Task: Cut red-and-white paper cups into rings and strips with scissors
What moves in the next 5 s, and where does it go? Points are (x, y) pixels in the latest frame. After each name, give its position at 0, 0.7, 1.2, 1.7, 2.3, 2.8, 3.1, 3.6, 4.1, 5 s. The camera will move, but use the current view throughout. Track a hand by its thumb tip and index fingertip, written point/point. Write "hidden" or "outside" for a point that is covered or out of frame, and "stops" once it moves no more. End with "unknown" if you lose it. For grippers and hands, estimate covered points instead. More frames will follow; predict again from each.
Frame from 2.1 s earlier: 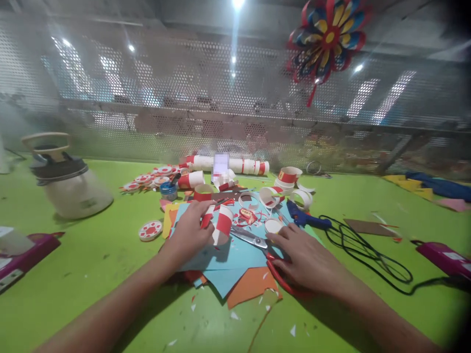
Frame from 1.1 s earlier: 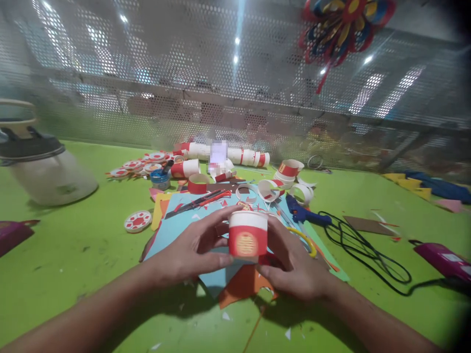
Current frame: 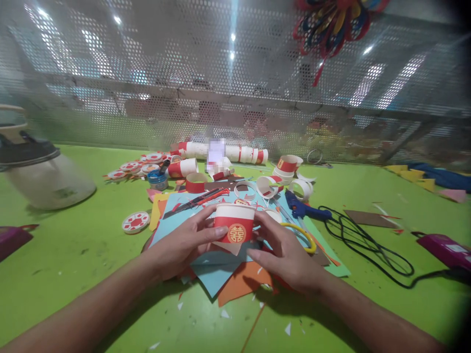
red-and-white paper cup body with gold emblem: (234, 227) (235, 233) (234, 232) (230, 240) (283, 179) (285, 176) (289, 168) (289, 156) (241, 161) (241, 161)
shallow white paper cup base: (273, 217) (273, 217) (273, 217) (273, 217) (273, 217) (273, 217) (273, 217) (273, 217) (269, 212) (259, 200)
left hand: (230, 228)/(224, 203) (230, 232)/(232, 211) (229, 228)/(232, 209) (232, 241)/(235, 211) (191, 187)/(189, 184) (218, 221)/(219, 220) (225, 250)/(205, 261) (181, 196)/(168, 223) (209, 213)/(197, 231) (223, 221)/(225, 217)
right hand: (248, 253)/(245, 215) (257, 223)/(255, 233) (257, 224)/(255, 232) (251, 234)/(249, 241) (298, 191)/(290, 194) (297, 189)/(288, 193) (300, 182)/(292, 186) (299, 171)/(292, 176) (263, 207)/(270, 209) (261, 205)/(263, 218)

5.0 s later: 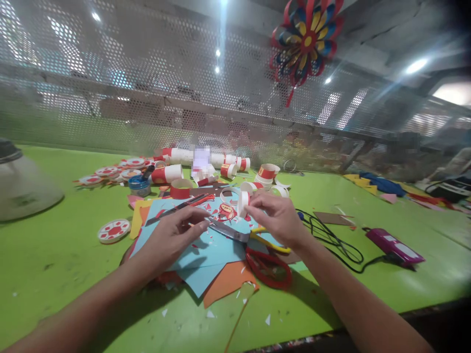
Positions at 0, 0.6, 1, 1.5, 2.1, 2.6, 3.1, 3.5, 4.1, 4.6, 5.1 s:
shallow white paper cup base: (243, 203) (215, 224) (192, 207) (186, 198) (193, 207) (196, 210) (192, 209) stops
large scissors with red and yellow handles: (249, 241) (249, 241) (245, 241) (259, 231) (253, 238) (255, 237) (256, 237) (254, 242) stops
left hand: (210, 223)/(212, 219) (216, 230)/(219, 210) (184, 197)/(196, 193) (193, 210)/(192, 184) (196, 211)/(199, 196) (199, 221)/(204, 196) (199, 223)/(199, 187) (199, 218)/(202, 200) (199, 221)/(203, 199) (199, 225)/(203, 197) (196, 212)/(201, 201)
right hand: (245, 207)/(246, 219) (234, 243)/(227, 235) (262, 254)/(244, 236) (264, 241)/(249, 228) (253, 252)/(239, 242) (255, 249)/(245, 247) (254, 250)/(241, 243) (254, 255)/(241, 246) (253, 257)/(243, 249) (256, 256)/(239, 247) (254, 253)/(239, 244)

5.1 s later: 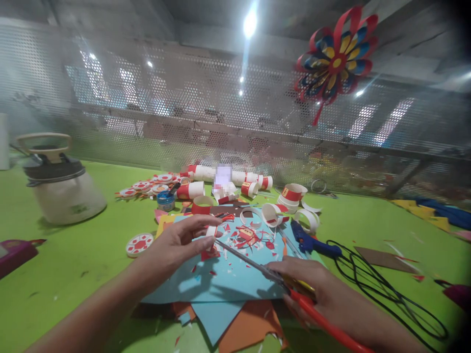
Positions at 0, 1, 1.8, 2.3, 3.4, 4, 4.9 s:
shallow white paper cup base: (211, 236) (213, 236) (214, 238) (214, 240) (212, 246) stops
large scissors with red and yellow handles: (280, 280) (281, 286) (282, 288) (283, 291) (288, 295) stops
left hand: (217, 239)/(222, 225) (215, 248)/(223, 220) (214, 251)/(223, 226) (214, 254)/(224, 227) (213, 261)/(226, 236) stops
right hand: (281, 297)/(261, 280) (279, 300)/(265, 293) (281, 309)/(269, 297) (278, 311)/(266, 300) (286, 316)/(274, 313) (287, 324)/(268, 311) (285, 318)/(271, 310)

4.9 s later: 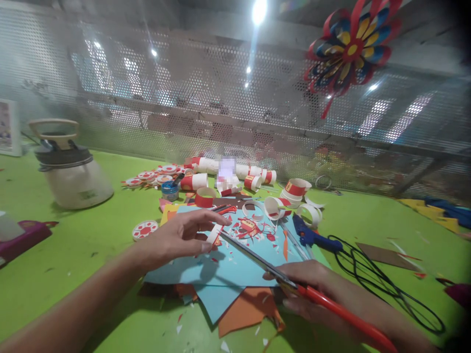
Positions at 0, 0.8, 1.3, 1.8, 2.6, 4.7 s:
shallow white paper cup base: (214, 234) (214, 234) (213, 235) (213, 236) (210, 224) (214, 221)
large scissors with red and yellow handles: (287, 281) (287, 282) (286, 282) (286, 284) (285, 281) (273, 269)
left hand: (216, 246)/(226, 226) (214, 247)/(226, 225) (214, 248)/(227, 228) (215, 248)/(227, 228) (212, 238)/(221, 212) (222, 236)/(226, 202)
right hand: (284, 302)/(270, 295) (283, 305)/(282, 311) (284, 311)/(278, 307) (288, 312)/(283, 320) (286, 303)/(271, 301) (293, 287)/(270, 258)

